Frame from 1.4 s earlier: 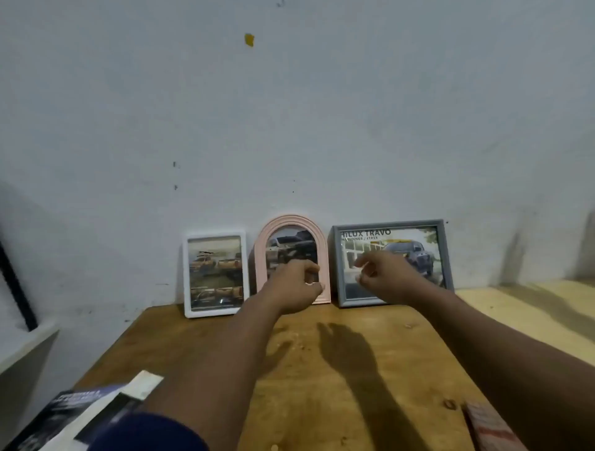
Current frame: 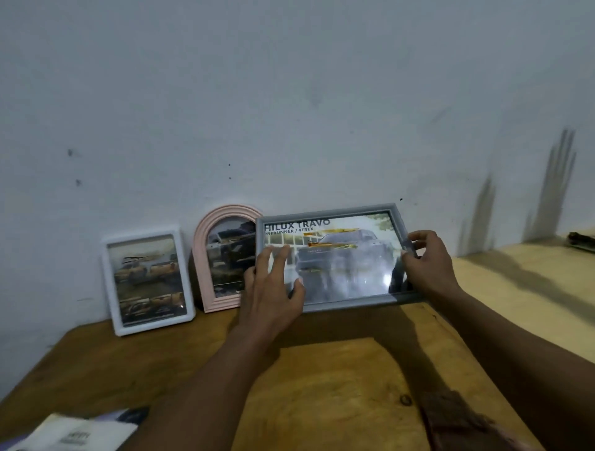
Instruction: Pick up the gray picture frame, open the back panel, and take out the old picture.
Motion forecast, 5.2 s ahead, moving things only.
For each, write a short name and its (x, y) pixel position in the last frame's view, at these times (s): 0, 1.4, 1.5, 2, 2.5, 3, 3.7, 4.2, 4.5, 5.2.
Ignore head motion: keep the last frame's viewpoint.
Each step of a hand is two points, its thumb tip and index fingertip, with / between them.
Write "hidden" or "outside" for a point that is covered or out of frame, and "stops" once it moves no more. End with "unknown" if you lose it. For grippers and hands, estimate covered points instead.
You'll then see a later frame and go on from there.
gray picture frame: (337, 259) (241, 342) (241, 341) (272, 366) stops
brown back panel: hidden (249, 317) (248, 318) (276, 353) (279, 346) (278, 344) (252, 292) (254, 302) (272, 310) (267, 395)
old picture, Hilux double cab print: (337, 259) hidden hidden hidden hidden hidden (261, 374) stops
left hand: (302, 279)/(288, 244) (162, 244)/(165, 237) (169, 274)/(173, 266) (200, 354)/(196, 337) (180, 339)/(199, 342) (174, 346)/(166, 327) (189, 348)/(169, 339) (208, 276)/(193, 270) (190, 314)/(182, 279) (149, 443)/(140, 384)
right hand: (403, 255)/(408, 238) (264, 291)/(287, 291) (281, 319)/(308, 315) (288, 361)/(311, 334) (195, 393)/(223, 344) (195, 364)/(204, 340) (226, 288)/(226, 276) (212, 323)/(222, 292) (284, 304)/(303, 283) (337, 409)/(341, 361)

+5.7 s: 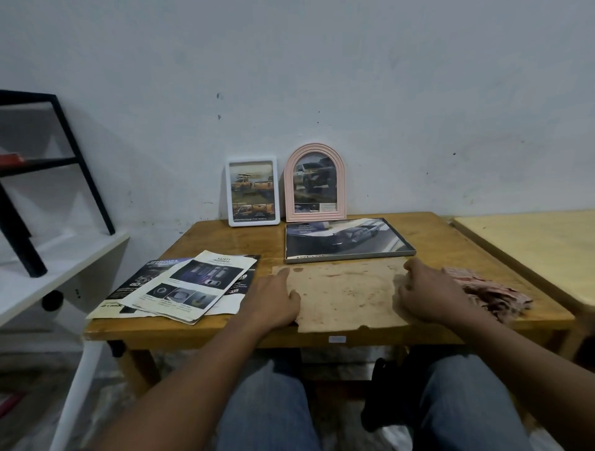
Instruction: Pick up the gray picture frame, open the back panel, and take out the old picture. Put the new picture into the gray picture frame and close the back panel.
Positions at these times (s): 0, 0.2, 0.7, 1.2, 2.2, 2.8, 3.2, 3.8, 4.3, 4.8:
brown back panel: (346, 296) (346, 297) (357, 307) stops
old picture, Hilux double cab print: (347, 238) (347, 238) (340, 235) (308, 238) (425, 234) stops
new picture, purple truck and car interior print: (158, 284) (158, 284) (158, 284) (158, 284) (158, 284) (158, 284) (158, 284) (158, 284) (157, 287) (222, 234)
left hand: (295, 289)/(287, 265) (300, 283)/(286, 269) (310, 243)/(296, 225) (275, 243)/(261, 235) (391, 241)/(383, 232) (388, 238)/(379, 233) (342, 223)/(336, 214) (207, 274)/(189, 261) (217, 277)/(188, 259) (222, 267)/(193, 242)
right hand: (397, 285)/(404, 265) (394, 287)/(401, 270) (369, 243)/(389, 234) (335, 243)/(352, 231) (472, 222)/(477, 209) (412, 243)/(414, 233) (358, 224)/(357, 213) (229, 268)/(230, 249) (217, 269)/(224, 242) (256, 222)/(249, 195)

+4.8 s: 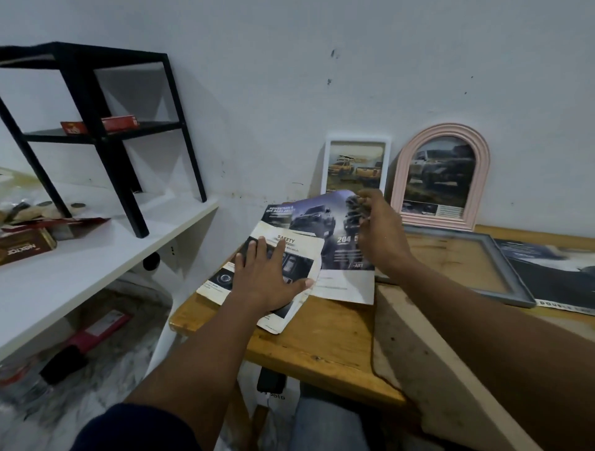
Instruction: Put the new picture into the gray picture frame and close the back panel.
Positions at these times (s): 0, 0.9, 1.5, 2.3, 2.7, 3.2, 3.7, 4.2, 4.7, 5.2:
brown back panel: (483, 363) (483, 363) (483, 363) (483, 363) (484, 359) (476, 334) (436, 261) (420, 265) (418, 263) (417, 260)
new picture, purple truck and car interior print: (321, 242) (441, 253) (431, 251) (454, 256) (474, 285) (474, 285) hidden hidden hidden hidden
left hand: (312, 277)/(282, 236) (387, 250)/(379, 243) (381, 250)/(372, 230) (406, 254)/(392, 234) (417, 308)/(397, 267) (429, 303)/(413, 261) (403, 244)/(388, 218) (393, 243)/(380, 230) (391, 249)/(375, 234) (400, 251)/(375, 229)
right hand: (362, 229)/(359, 193) (472, 249)/(468, 231) (450, 252)/(456, 238) (519, 274)/(528, 258) (567, 348)/outside (588, 318)/(594, 297) (490, 236)/(494, 243) (460, 252)/(468, 259) (460, 246)/(477, 247) (456, 257)/(467, 253)

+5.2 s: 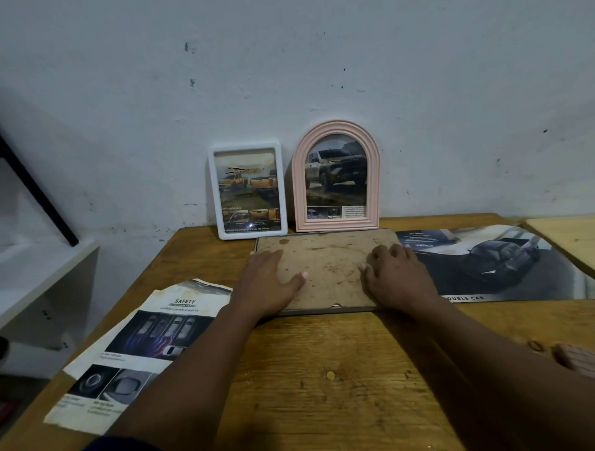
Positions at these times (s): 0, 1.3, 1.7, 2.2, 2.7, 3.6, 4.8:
gray picture frame: (330, 275) (330, 275) (330, 275) (330, 275) (331, 273) (421, 226) (334, 288)
brown back panel: (330, 271) (329, 268) (330, 268) (329, 268) (330, 268) (403, 218) hidden
left hand: (306, 272)/(279, 248) (316, 280)/(284, 244) (320, 288)/(283, 247) (322, 290)/(283, 247) (314, 278)/(278, 245) (452, 125)/(391, 113) (285, 293)/(245, 256)
right hand: (362, 266)/(373, 256) (361, 269)/(365, 249) (353, 275)/(366, 239) (353, 255)/(366, 231) (384, 238)/(404, 225) outside/(467, 54) (396, 278)/(415, 261)

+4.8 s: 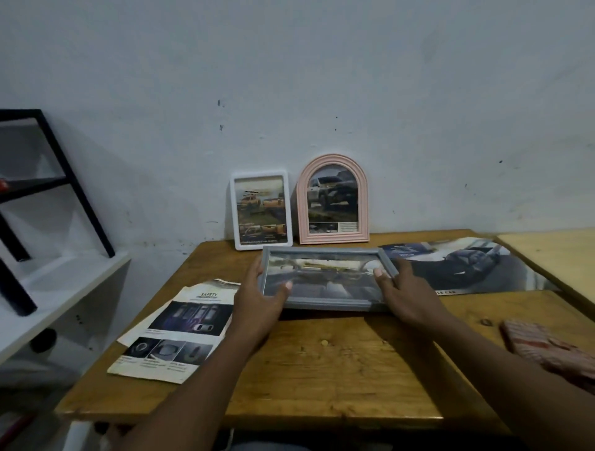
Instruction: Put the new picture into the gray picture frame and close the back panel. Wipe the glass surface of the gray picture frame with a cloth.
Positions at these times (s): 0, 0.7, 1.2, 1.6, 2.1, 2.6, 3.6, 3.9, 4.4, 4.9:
gray picture frame: (327, 278) (336, 288) stops
new picture, purple truck and car interior print: (327, 277) (336, 288) stops
red checkered cloth: (550, 352) (550, 352) (535, 372) (482, 322) (339, 259) (293, 264) (308, 278) (339, 277) (295, 280) (357, 290)
left hand: (290, 280)/(260, 254) (347, 306)/(324, 265) (445, 326)/(427, 287) (402, 300)/(389, 267) (281, 274)/(275, 252) (280, 272)/(265, 250) (278, 268)/(264, 257) stops
right hand: (375, 270)/(392, 260) (384, 295)/(395, 275) (504, 354)/(490, 326) (479, 288)/(470, 278) (314, 230)/(317, 230) (283, 276)/(279, 264) (284, 292)/(291, 275) (340, 285)/(326, 275) (274, 307)/(273, 289) (317, 313)/(339, 286)

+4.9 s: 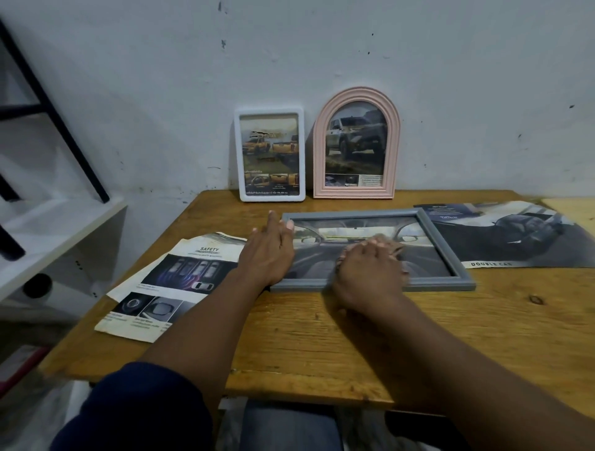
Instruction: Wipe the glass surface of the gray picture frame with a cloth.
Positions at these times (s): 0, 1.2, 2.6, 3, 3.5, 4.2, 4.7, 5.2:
red checkered cloth: (377, 253) (446, 191) (325, 287) (351, 292) (305, 271) (287, 257) (302, 231) (404, 226)
left hand: (291, 223)/(273, 210) (320, 233)/(304, 215) (312, 221)/(295, 206) (350, 290)/(352, 260) (292, 260)/(295, 239) (275, 224)/(255, 201) (300, 235)/(287, 203) (305, 235)/(287, 216)
right hand: (333, 277)/(360, 247) (449, 175)/(442, 192) (333, 261)/(324, 251) (383, 254)/(395, 227) (380, 259)/(384, 231) (281, 235)/(273, 221) (303, 229)/(298, 210) (410, 230)/(405, 212)

